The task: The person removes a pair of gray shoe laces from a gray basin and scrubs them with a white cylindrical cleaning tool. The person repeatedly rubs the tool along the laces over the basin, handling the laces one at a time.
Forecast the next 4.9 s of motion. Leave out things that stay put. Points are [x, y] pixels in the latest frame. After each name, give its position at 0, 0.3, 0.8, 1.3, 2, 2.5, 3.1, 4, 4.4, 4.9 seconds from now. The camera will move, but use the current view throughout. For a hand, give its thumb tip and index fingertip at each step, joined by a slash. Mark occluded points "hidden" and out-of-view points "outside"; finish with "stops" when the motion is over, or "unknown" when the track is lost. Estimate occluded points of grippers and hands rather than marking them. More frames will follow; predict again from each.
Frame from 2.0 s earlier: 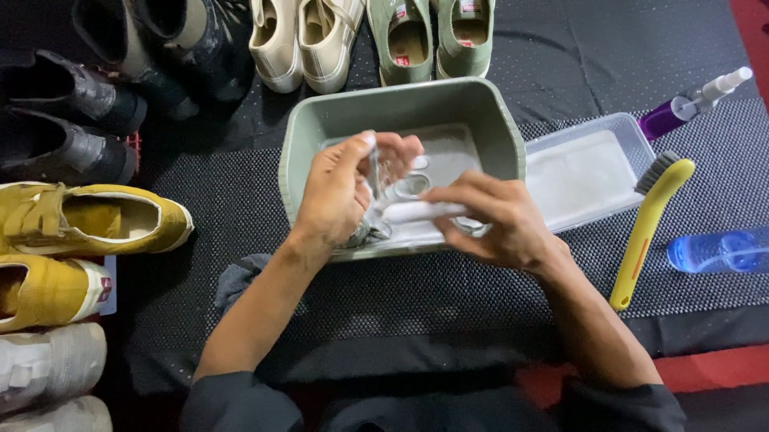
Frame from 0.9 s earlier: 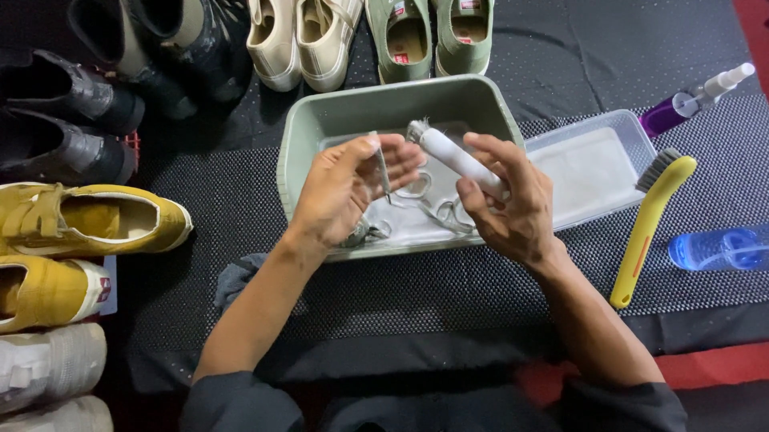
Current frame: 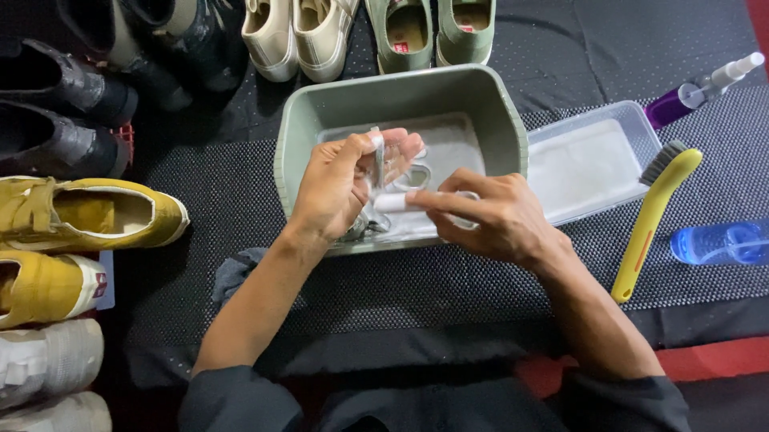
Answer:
white cleaning brush: [423, 203] [422, 212] [431, 198] [427, 185] [440, 185] [468, 145] [446, 212] [422, 204] [429, 194] [428, 204]
gray shoelace: [380, 166] [382, 165] [379, 165] [381, 162] [399, 160] [392, 152] [409, 155] [382, 153] [385, 162] [386, 165]
left hand: [378, 142]/[404, 134] [379, 140]/[405, 130] [377, 135]/[405, 134] [382, 139]/[409, 138] [418, 196]/[423, 130] [401, 183]/[410, 118] [412, 177]/[426, 114] [371, 126]/[392, 111] [379, 138]/[401, 132] [380, 141]/[404, 133]
right hand: [438, 203]/[415, 194] [434, 212]/[410, 204] [442, 203]/[422, 188] [440, 199]/[416, 186] [448, 191]/[434, 177] [460, 164]/[476, 130] [432, 212]/[422, 188] [423, 221]/[421, 184] [439, 195]/[422, 186] [437, 201]/[420, 197]

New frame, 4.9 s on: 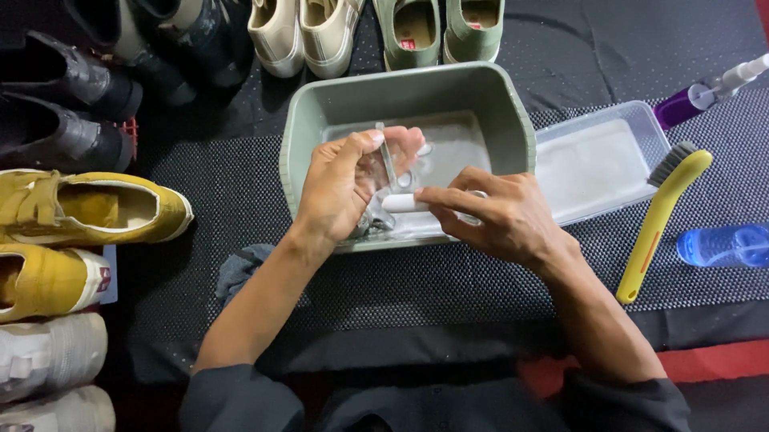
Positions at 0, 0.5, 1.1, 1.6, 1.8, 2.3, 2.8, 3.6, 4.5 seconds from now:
white cleaning brush: [430, 203] [435, 178] [448, 179] [466, 166] [454, 168] [444, 203] [417, 238] [460, 172] [435, 191]
gray shoelace: [388, 163] [390, 158] [398, 157] [408, 158] [417, 146] [423, 156] [397, 173] [399, 164] [381, 154]
left hand: [382, 139]/[406, 131] [384, 139]/[407, 133] [415, 174]/[413, 122] [419, 195]/[419, 122] [424, 207]/[427, 122] [420, 174]/[437, 127] [390, 137]/[405, 114] [387, 134]/[401, 109] [360, 120]/[380, 108]
right hand: [439, 200]/[422, 196] [449, 187]/[431, 174] [453, 183]/[447, 165] [466, 175]/[461, 160] [464, 172]/[455, 159] [437, 204]/[435, 178] [437, 229]/[423, 220] [450, 192]/[460, 174] [434, 208]/[452, 197]

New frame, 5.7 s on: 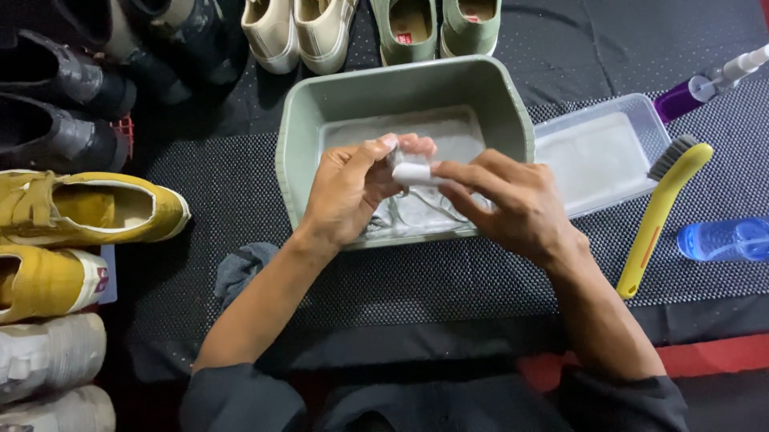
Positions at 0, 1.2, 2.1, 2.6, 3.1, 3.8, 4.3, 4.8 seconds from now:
white cleaning brush: [437, 179] [423, 215] [433, 180] [427, 209] [433, 184] [437, 179] [432, 194] [430, 198]
gray shoelace: [396, 163] [386, 173] [390, 168] [388, 173] [390, 195] [394, 191] [392, 177] [390, 171]
right hand: [448, 185]/[432, 176] [436, 210]/[417, 205] [444, 191]/[424, 183] [436, 206]/[416, 205] [444, 192]/[421, 186] [447, 187]/[427, 178] [441, 199]/[419, 187] [441, 202]/[421, 195]

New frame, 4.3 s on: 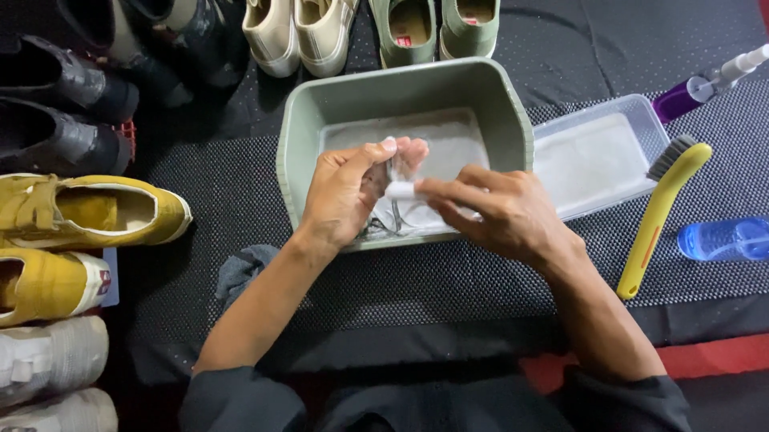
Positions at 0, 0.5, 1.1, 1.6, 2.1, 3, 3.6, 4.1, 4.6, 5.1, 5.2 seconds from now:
white cleaning brush: [433, 194] [430, 199] [432, 197] [430, 204] [436, 179] [430, 207] [430, 187] [425, 204] [434, 184] [431, 186] [428, 204]
gray shoelace: [392, 178] [391, 172] [391, 175] [390, 173] [395, 192] [389, 175] [392, 194] [387, 178] [392, 197] [393, 197] [389, 179]

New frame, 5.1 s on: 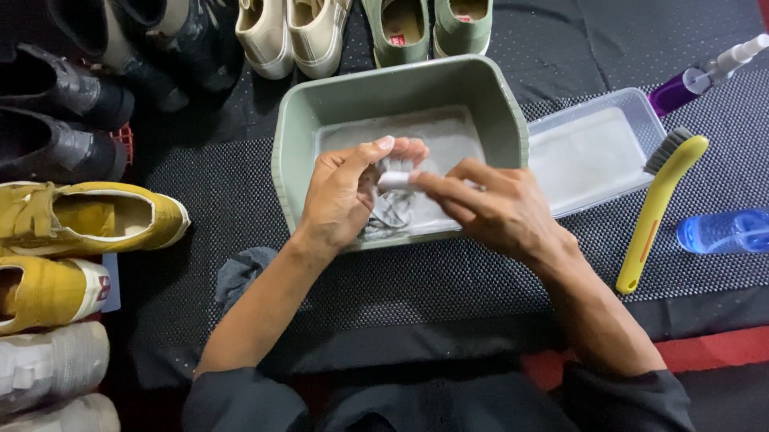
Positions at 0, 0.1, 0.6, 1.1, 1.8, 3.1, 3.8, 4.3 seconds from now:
white cleaning brush: [425, 184] [422, 202] [425, 183] [420, 192] [425, 183] [423, 191] [422, 197] [427, 179]
gray shoelace: [387, 196] [383, 178] [386, 195] [382, 180] [383, 195] [381, 181] [381, 177] [384, 193]

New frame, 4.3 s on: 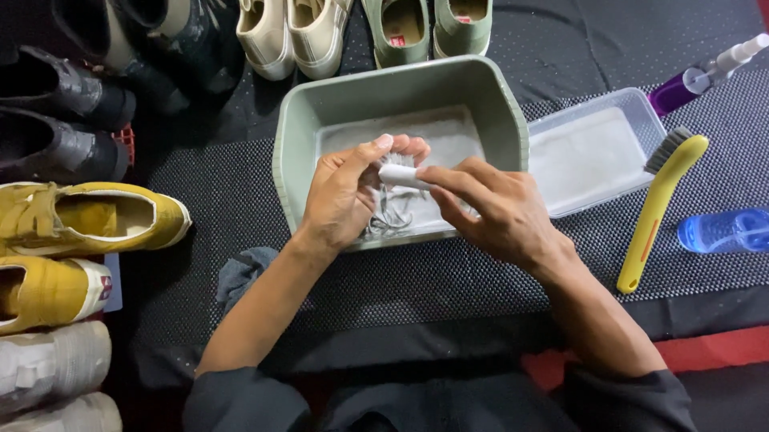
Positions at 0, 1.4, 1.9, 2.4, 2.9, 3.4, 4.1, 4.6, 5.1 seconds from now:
white cleaning brush: [427, 180] [422, 186] [425, 179] [419, 197] [419, 191] [425, 179] [425, 179] [423, 179] [417, 198]
gray shoelace: [383, 194] [384, 200] [385, 192] [382, 179] [381, 178] [385, 194] [383, 194] [383, 195] [382, 183]
right hand: [439, 191]/[419, 182] [438, 193]/[418, 186] [438, 188]/[415, 178] [433, 199]/[408, 191] [436, 196]/[412, 187] [438, 188]/[416, 179] [439, 190]/[418, 180] [436, 192]/[414, 182] [430, 199]/[408, 193]

